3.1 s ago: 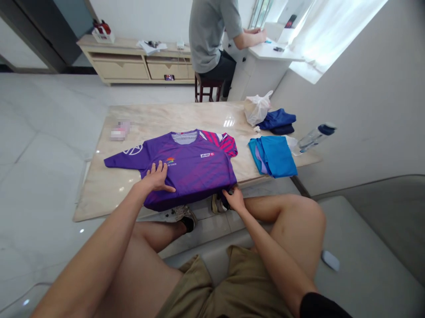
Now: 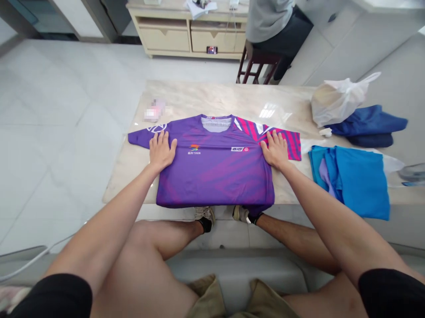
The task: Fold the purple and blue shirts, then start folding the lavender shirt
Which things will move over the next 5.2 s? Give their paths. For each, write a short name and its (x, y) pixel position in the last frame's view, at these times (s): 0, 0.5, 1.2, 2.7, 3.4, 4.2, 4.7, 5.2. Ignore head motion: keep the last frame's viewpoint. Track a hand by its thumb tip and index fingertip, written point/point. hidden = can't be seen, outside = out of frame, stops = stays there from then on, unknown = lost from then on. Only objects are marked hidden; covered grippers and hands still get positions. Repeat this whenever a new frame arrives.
left hand: (176, 141)/(167, 132) (198, 173)/(191, 153) (206, 185)/(196, 157) (200, 164)/(197, 150) (198, 183)/(194, 169) (204, 171)/(201, 159) (204, 179)/(202, 167) (206, 181)/(203, 166)
right hand: (261, 142)/(267, 133) (258, 171)/(253, 157) (272, 207)/(266, 209) (252, 165)/(254, 153) (277, 175)/(271, 168) (295, 148)/(295, 153) (308, 150)/(307, 150) (285, 135)/(285, 134)

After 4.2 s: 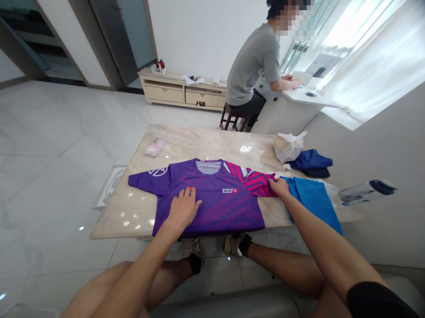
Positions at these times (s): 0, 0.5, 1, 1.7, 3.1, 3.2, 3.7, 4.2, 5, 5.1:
left hand: (199, 200)/(195, 189) (199, 207)/(196, 196) (200, 209)/(197, 196) (194, 202)/(192, 192) (173, 172)/(167, 168) (175, 182)/(171, 178) (183, 210)/(182, 209) (198, 201)/(194, 193) (200, 181)/(197, 182) (197, 180)/(196, 177)
right hand: (269, 179)/(269, 183) (277, 180)/(277, 180) (259, 169)/(259, 168) (253, 187)/(249, 184) (262, 191)/(262, 192) stops

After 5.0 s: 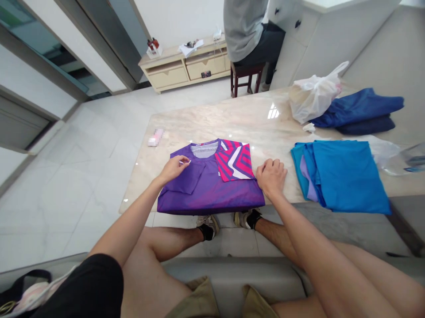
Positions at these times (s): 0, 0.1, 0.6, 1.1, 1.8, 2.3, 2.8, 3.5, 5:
left hand: (190, 164)/(189, 165) (190, 163)/(190, 160) (190, 156)/(189, 158) (183, 172)/(183, 160) (178, 167)/(175, 157) (191, 174)/(193, 162) (191, 174)/(193, 163) (171, 154)/(172, 149) (175, 136)/(172, 136)
right hand: (263, 166)/(264, 166) (263, 166)/(264, 166) (263, 167)/(265, 167) (264, 167)/(265, 167) (265, 166)/(265, 167) (214, 166)/(220, 163) (214, 164)/(216, 163) (237, 144)/(235, 138) (232, 128)/(236, 127)

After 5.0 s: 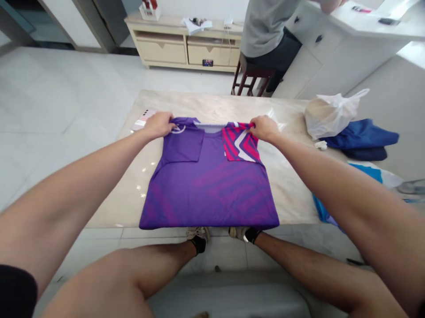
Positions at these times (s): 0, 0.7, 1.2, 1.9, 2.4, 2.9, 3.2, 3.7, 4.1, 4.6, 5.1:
left hand: (177, 125)/(171, 124) (154, 173)/(163, 169) (150, 177)/(163, 177) (158, 196)/(164, 198) (137, 253)/(141, 249) outside/(213, 290) outside/(254, 304) outside outside outside outside
right hand: (248, 129)/(251, 129) (266, 169)/(260, 169) (261, 175)/(252, 174) (256, 198)/(244, 197) (315, 211)/(309, 202) outside outside outside outside outside outside

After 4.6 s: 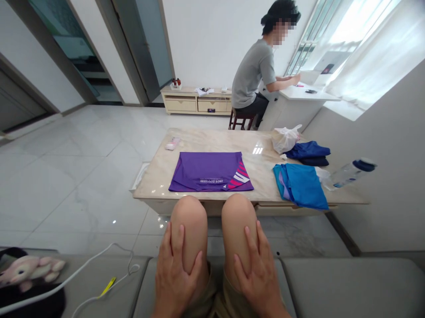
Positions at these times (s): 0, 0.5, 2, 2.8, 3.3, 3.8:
left hand: (194, 246)/(179, 224) (203, 247)/(192, 224) (194, 245)/(179, 223) (176, 201)/(180, 200) (177, 178)/(175, 178) (178, 175)/(178, 176)

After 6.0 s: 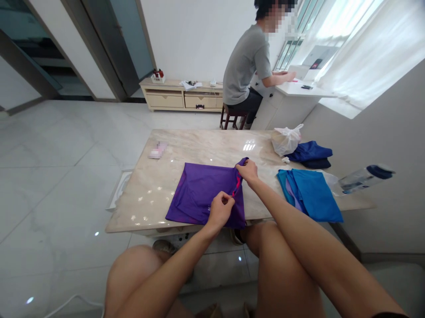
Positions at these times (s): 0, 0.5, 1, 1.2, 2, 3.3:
purple jersey with pink striped sleeve: (209, 194) (206, 195) (207, 197) (204, 196) (200, 197) (199, 189)
left hand: (232, 199)/(230, 201) (199, 198)/(191, 198) (199, 203)/(199, 201) (195, 199)/(197, 200) (171, 201)/(168, 208) (173, 199)/(173, 202)
right hand: (237, 167)/(238, 166) (212, 173)/(210, 173) (206, 171)/(206, 167) (201, 165)/(202, 167) (192, 161)/(192, 161) (200, 197)/(200, 199)

